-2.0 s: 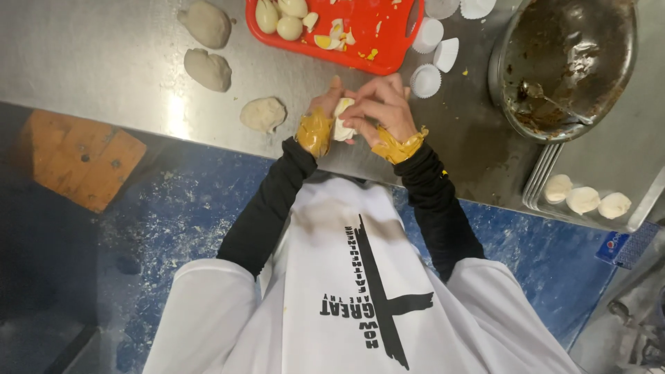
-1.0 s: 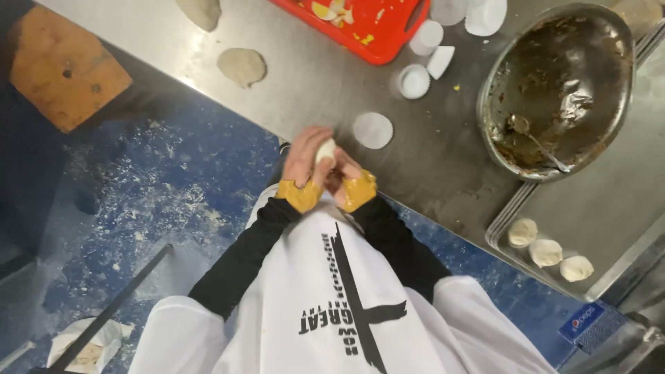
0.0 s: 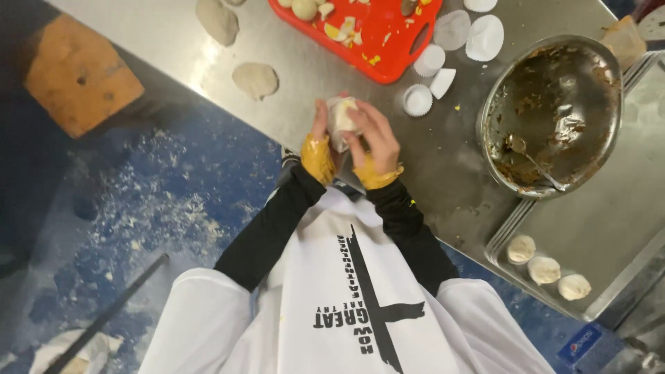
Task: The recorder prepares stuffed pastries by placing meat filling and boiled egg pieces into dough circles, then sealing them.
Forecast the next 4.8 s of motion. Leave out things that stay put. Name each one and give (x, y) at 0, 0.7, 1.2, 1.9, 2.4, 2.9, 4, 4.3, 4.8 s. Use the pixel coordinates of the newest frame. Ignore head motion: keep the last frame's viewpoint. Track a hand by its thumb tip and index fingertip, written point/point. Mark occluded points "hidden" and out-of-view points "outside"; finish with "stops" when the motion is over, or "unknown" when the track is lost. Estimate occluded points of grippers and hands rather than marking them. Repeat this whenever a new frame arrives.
sealed white dough bun: (344, 114) (441, 195) (573, 246) (519, 217) (530, 221) (530, 223) stops
clear plastic cup: (338, 130) (362, 138) (440, 189) (445, 210) (436, 212) (432, 180) (416, 179) (400, 166) (400, 166)
piece of raw dough: (256, 80) (256, 80) (256, 80) (256, 80) (256, 80) (256, 80) (329, 145) (350, 158) (322, 150)
left hand: (317, 103)/(342, 94) (336, 113)/(346, 109) (391, 146)/(392, 144) (396, 170)/(392, 158) (387, 178)/(393, 168) (392, 146)/(400, 146) (298, 126)/(291, 106) (336, 135)/(326, 125) (332, 123)/(340, 110)
right hand: (351, 127)/(359, 107) (456, 211)/(449, 190) (552, 241)/(576, 242) (515, 220)/(536, 214) (533, 232)/(558, 220) (517, 227)/(534, 215) (401, 155)/(417, 140) (346, 151)/(350, 135) (353, 112)/(367, 94)

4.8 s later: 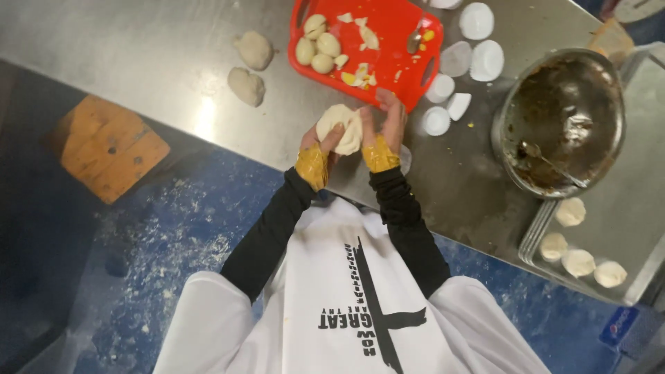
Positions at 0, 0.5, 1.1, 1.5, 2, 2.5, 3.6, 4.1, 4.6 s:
piece of raw dough: (340, 129) (358, 126) (374, 127) (385, 138) (412, 151) (428, 147) (446, 154) (332, 92) (417, 161)
metal filling spoon: (553, 165) (553, 165) (553, 165) (553, 165) (553, 165) (553, 165) (553, 165) (536, 139) hidden
left hand: (340, 125)/(347, 113) (338, 146)/(344, 122) (335, 137)/(349, 119) (336, 124)/(363, 117) (343, 128)/(371, 128) (341, 121)/(378, 129) (385, 161)/(388, 149) (311, 103)/(307, 97) (368, 172)/(369, 159)
right hand: (360, 112)/(370, 94) (367, 98)/(365, 78) (336, 197)/(354, 127) (337, 183)/(365, 121) (337, 188)/(365, 132) (337, 199)/(370, 138) (404, 156)/(415, 144) (526, 153)/(535, 151) (536, 99)/(537, 89)

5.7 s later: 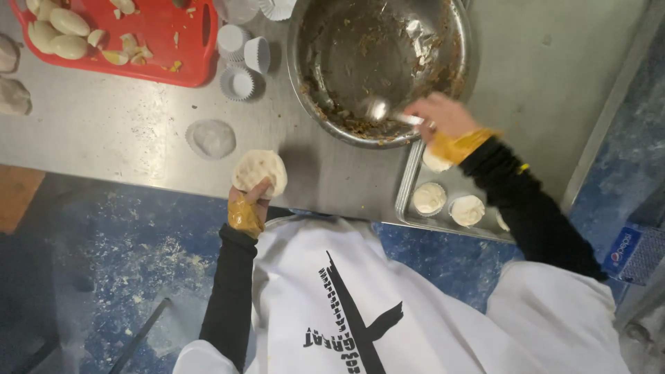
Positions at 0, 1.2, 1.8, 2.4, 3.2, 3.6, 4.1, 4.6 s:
piece of raw dough: (260, 173) (308, 151) (313, 150) (316, 151) (312, 149) stops
metal filling spoon: (395, 115) hidden (426, 48) hidden hidden hidden hidden hidden
left hand: (265, 183)/(256, 163) (304, 150)/(306, 138) (309, 152)/(314, 137) (313, 150)/(320, 135) (308, 148)/(313, 132) stops
right hand: (421, 128)/(408, 112) (446, 101)/(438, 86) (437, 83)/(433, 71) (420, 81)/(420, 70) (393, 86)/(382, 77) (367, 73)/(360, 67) (371, 71)/(356, 54) (385, 48)/(376, 37)

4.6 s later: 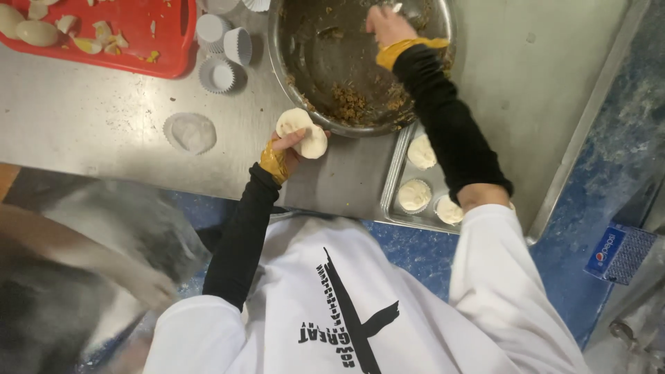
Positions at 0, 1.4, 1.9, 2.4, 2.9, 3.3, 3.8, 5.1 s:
piece of raw dough: (302, 133) (302, 134) (304, 133) (307, 131) (306, 130) (306, 132) (307, 132) (310, 105)
metal filling spoon: hidden hidden hidden hidden hidden (354, 111) (356, 86) (358, 75)
left hand: (302, 131)/(308, 118) (303, 130)/(308, 120) (304, 129)/(309, 118) (308, 130)/(312, 117) (310, 131)/(313, 118) (310, 131)/(313, 117) (310, 133)/(315, 117) (292, 96)/(306, 92)
right hand: (383, 40)/(375, 27) (433, 73)/(431, 56) (415, 17)/outside (426, 77)/(411, 61) (395, 118)/(388, 102) (384, 129)/(369, 109) (384, 98)/(365, 80) (384, 101)/(370, 82)

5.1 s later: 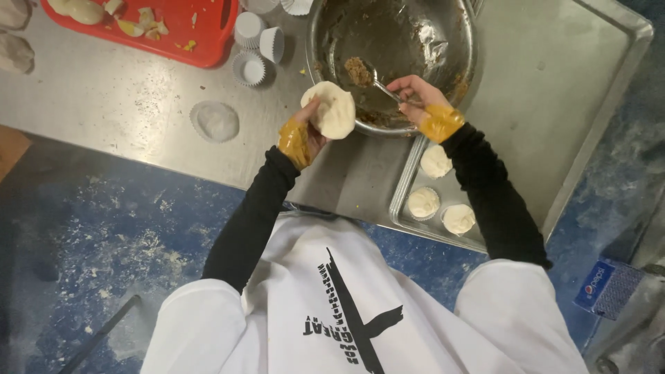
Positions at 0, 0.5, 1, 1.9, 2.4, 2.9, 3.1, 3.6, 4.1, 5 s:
piece of raw dough: (329, 110) (343, 99) (328, 101) (310, 118) (311, 117) (313, 119) (313, 119) (318, 121) (320, 123) (314, 119)
metal filling spoon: (380, 86) (375, 103) (387, 84) (375, 56) (389, 103) (378, 82) (389, 100) (384, 121) (375, 119) (402, 85)
left hand: (314, 99)/(326, 98) (327, 85)/(347, 86) (321, 102)/(332, 93) (302, 117)/(314, 106) (302, 116)/(315, 107) (304, 117)/(317, 105) (304, 118)/(316, 107) (309, 119)/(321, 111) (310, 121)/(321, 111) (303, 116)/(311, 108)
right hand: (402, 114)/(391, 94) (406, 130)/(393, 111) (420, 112)/(408, 96) (401, 63)/(393, 53) (421, 102)/(409, 93) (410, 76)/(398, 67) (419, 101)/(406, 93) (410, 136)/(400, 121) (401, 125)/(392, 117) (417, 121)/(414, 102)

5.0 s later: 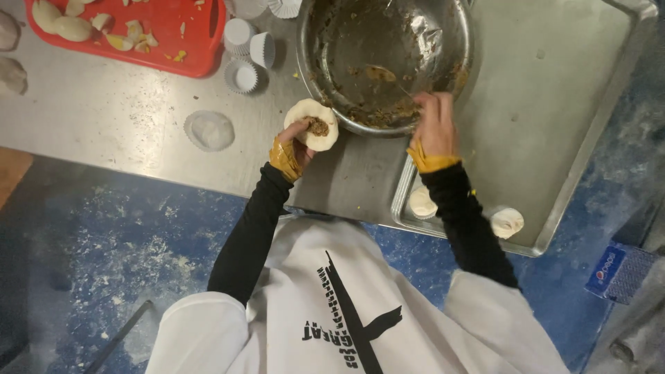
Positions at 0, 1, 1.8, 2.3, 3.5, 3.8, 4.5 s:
piece of raw dough: (312, 125) (280, 160) (277, 174) (277, 174) (290, 153) (332, 122) (354, 106)
metal filling spoon: (398, 86) (387, 130) (390, 141) (387, 142) (418, 117) (413, 102) (401, 69)
left hand: (300, 123)/(308, 114) (278, 157)/(286, 150) (275, 168)/(283, 168) (276, 169)/(282, 168) (289, 146)/(295, 142) (329, 116)/(334, 111) (354, 100)/(359, 95)
right hand: (415, 122)/(411, 104) (381, 163)/(390, 156) (380, 168)/(389, 163) (378, 168)/(387, 163) (426, 130)/(423, 117) (423, 97)/(423, 79) (414, 93)/(410, 71)

